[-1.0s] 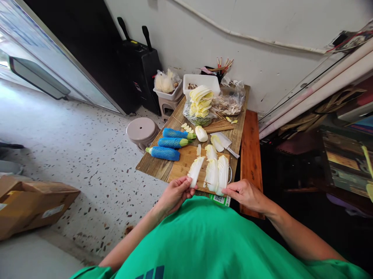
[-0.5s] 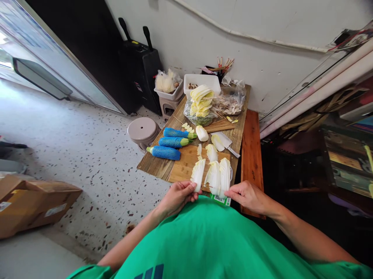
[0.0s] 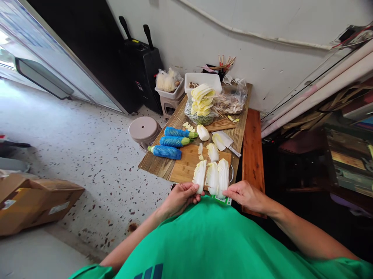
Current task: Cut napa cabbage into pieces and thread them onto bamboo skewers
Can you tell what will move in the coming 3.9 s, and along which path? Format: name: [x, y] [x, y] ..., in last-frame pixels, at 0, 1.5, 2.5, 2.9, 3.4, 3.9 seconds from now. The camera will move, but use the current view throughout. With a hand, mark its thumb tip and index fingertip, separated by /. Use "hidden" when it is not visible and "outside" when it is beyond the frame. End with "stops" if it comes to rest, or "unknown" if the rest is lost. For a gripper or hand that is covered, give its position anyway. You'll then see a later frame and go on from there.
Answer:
bamboo skewer with cabbage pieces: [217, 178] [182, 163] [178, 159] [170, 166] [135, 179] [174, 166]
narrow napa cabbage strip: [199, 176] [178, 158] [174, 154] [165, 163] [128, 177] [170, 162]
small cabbage scraps: [200, 150] [200, 150] [200, 150] [199, 149] [189, 208] hidden
left hand: [200, 186]/[203, 194] [176, 162]/[179, 156] [170, 162]/[171, 155] [160, 171]/[161, 163] [120, 191]/[124, 180] [164, 172]/[166, 165]
right hand: [223, 193]/[239, 202] [201, 184]/[201, 184] [206, 155]/[207, 154] [199, 155]/[200, 155] [192, 206]/[193, 204] [199, 188]/[192, 197]

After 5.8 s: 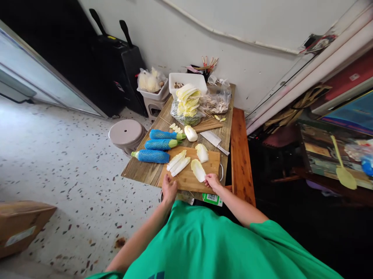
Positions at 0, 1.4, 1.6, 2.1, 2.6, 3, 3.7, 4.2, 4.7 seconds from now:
steel cleaver: [213, 139] [215, 169] [214, 173] [213, 174] [213, 174] [212, 174] [214, 149] [214, 142] [213, 140]
cut half of a cabbage leaf: hidden hidden hidden hidden hidden hidden [204, 176] [191, 183] [178, 182]
left hand: [177, 181]/[172, 173] [209, 178]/[210, 176] [209, 179]/[210, 177] [209, 179]/[210, 177] [209, 179]/[210, 177] [209, 178]/[210, 177] [207, 179]/[208, 176] [188, 181]/[188, 180] [177, 184]/[177, 183]
right hand: [202, 177]/[203, 176] [227, 170]/[223, 170] [223, 174]/[224, 176] [223, 173]/[223, 176] [222, 173]/[223, 176] [221, 173]/[222, 176] [227, 157]/[225, 155] [222, 151]/[223, 146] [221, 148]/[221, 146]

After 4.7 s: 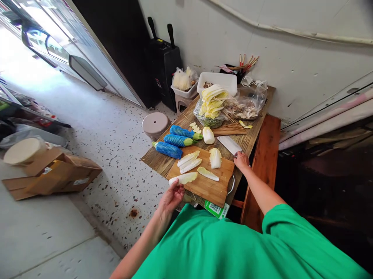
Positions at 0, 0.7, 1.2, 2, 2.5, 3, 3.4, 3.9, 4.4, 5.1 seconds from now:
bamboo skewer with cabbage pieces: [189, 162] [189, 162] [190, 165] [192, 173] [193, 179] [197, 181] [198, 183] [200, 186] [203, 187] [203, 190]
pale napa cabbage leaf: [207, 174] [207, 174] [195, 168] [173, 159] [184, 164] [189, 163] [190, 162] [192, 165] [192, 170] [192, 176]
cut half of a cabbage leaf: [183, 179] [200, 165] [215, 155] stops
left hand: [178, 181]/[179, 180] [192, 169]/[194, 169] unknown

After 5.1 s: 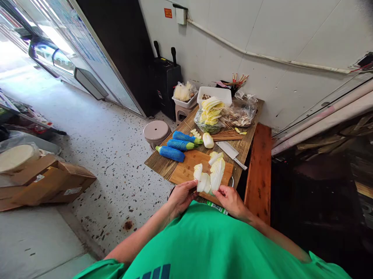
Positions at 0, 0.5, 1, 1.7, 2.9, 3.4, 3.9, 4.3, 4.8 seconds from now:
bamboo skewer with cabbage pieces: [210, 179] [208, 176] [200, 180] [210, 148] [201, 161] [202, 159] [201, 163] stops
left hand: [197, 181]/[198, 181] [196, 183]/[195, 160] [202, 171]/[203, 172] [207, 161]/[206, 155] [201, 163]/[202, 161] [197, 160]/[200, 159] [193, 160]/[194, 158] [186, 154]/[190, 156] [185, 154]/[187, 155]
right hand: [214, 191]/[217, 199] [218, 179]/[224, 184] [218, 180]/[210, 170] [217, 162]/[211, 152] [205, 178]/[199, 182] [202, 179]/[197, 182] [202, 182]/[197, 186] [202, 183]/[197, 185] [205, 180]/[200, 185]

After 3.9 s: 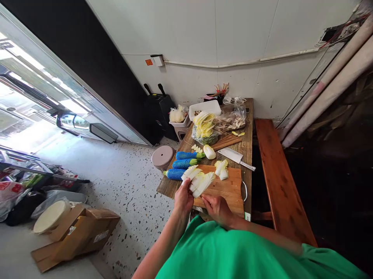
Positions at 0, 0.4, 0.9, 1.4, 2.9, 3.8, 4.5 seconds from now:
bamboo skewer with cabbage pieces: [199, 181] [196, 185] [198, 183] [196, 184] [205, 171] [201, 174] [200, 174]
left hand: [191, 179]/[192, 177] [183, 176]/[188, 176] [183, 175]/[186, 176] [186, 179]/[185, 158] [204, 180]/[205, 177] [199, 180]/[200, 179] [198, 179]/[198, 179]
right hand: [203, 199]/[200, 204] [204, 200]/[201, 203] [205, 196]/[203, 202] [221, 178]/[219, 183] [205, 184]/[202, 194] [200, 189]/[194, 189] [204, 193]/[199, 197]

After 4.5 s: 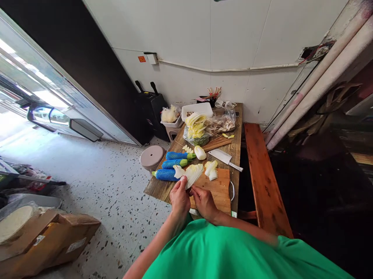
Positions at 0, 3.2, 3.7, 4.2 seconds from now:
bamboo skewer with cabbage pieces: [189, 173] [178, 103] [187, 144] [212, 169]
left hand: [187, 177]/[188, 178] [159, 168]/[162, 167] [187, 148]/[185, 152] [210, 187]/[206, 183]
right hand: [193, 192]/[188, 196] [196, 116]/[194, 119] [196, 169]/[189, 168] [219, 180]/[212, 171]

